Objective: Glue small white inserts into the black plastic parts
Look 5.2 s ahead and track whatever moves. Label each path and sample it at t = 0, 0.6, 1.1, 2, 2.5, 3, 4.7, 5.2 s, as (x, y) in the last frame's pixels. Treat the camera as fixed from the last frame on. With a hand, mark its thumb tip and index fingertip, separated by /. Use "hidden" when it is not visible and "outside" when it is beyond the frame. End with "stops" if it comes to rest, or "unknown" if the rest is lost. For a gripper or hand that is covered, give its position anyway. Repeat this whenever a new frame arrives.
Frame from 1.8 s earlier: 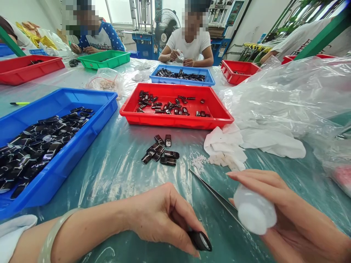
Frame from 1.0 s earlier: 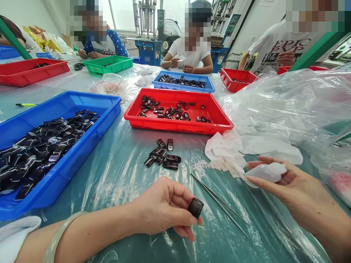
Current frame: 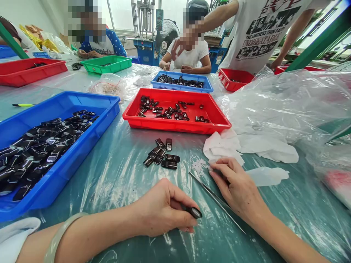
black plastic part: (194, 213) (193, 212) (191, 210) (191, 210) (191, 210) (191, 206) (193, 210) (192, 210)
left hand: (200, 224)/(203, 217) (198, 224)/(202, 218) (200, 222)/(210, 221) (199, 221)/(210, 222) (200, 221)/(209, 225) (200, 218)/(203, 224) (200, 221)/(210, 222) (202, 220)/(208, 221)
right hand: (213, 170)/(209, 168) (219, 176)/(215, 174) (209, 220)/(193, 212) (203, 225)/(191, 211) unknown

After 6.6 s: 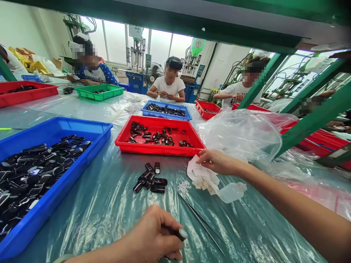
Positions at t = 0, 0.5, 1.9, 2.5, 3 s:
black plastic part: (178, 235) (178, 235) (178, 217) stops
small white insert: (183, 233) (183, 233) (180, 214) stops
white wiping cloth: (202, 171) (206, 167) (226, 196) (181, 226) (191, 220)
left hand: (182, 246)/(185, 238) (184, 246)/(184, 239) (185, 225)/(184, 223) (182, 234)/(184, 250) (187, 227)/(185, 231)
right hand: (195, 166)/(193, 162) (198, 150)/(197, 149) (240, 193)/(255, 149) (183, 225)/(173, 213) (194, 203)/(188, 208)

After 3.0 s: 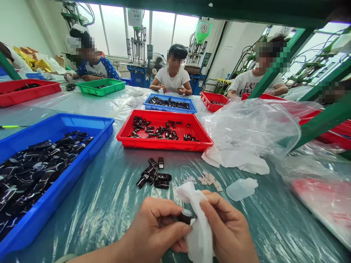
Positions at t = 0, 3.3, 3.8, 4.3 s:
black plastic part: (185, 217) (180, 204) (177, 201) (173, 202)
small white insert: (187, 213) (181, 201) (179, 197) hidden
white wiping cloth: (197, 221) (185, 227) (183, 223) (182, 222)
left hand: (193, 227)/(191, 231) (186, 212)/(191, 204) (177, 205)/(184, 202) (169, 204)/(179, 200)
right hand: (200, 202)/(194, 207) (197, 198)/(169, 187) (190, 221)/(180, 186) (183, 224)/(192, 186)

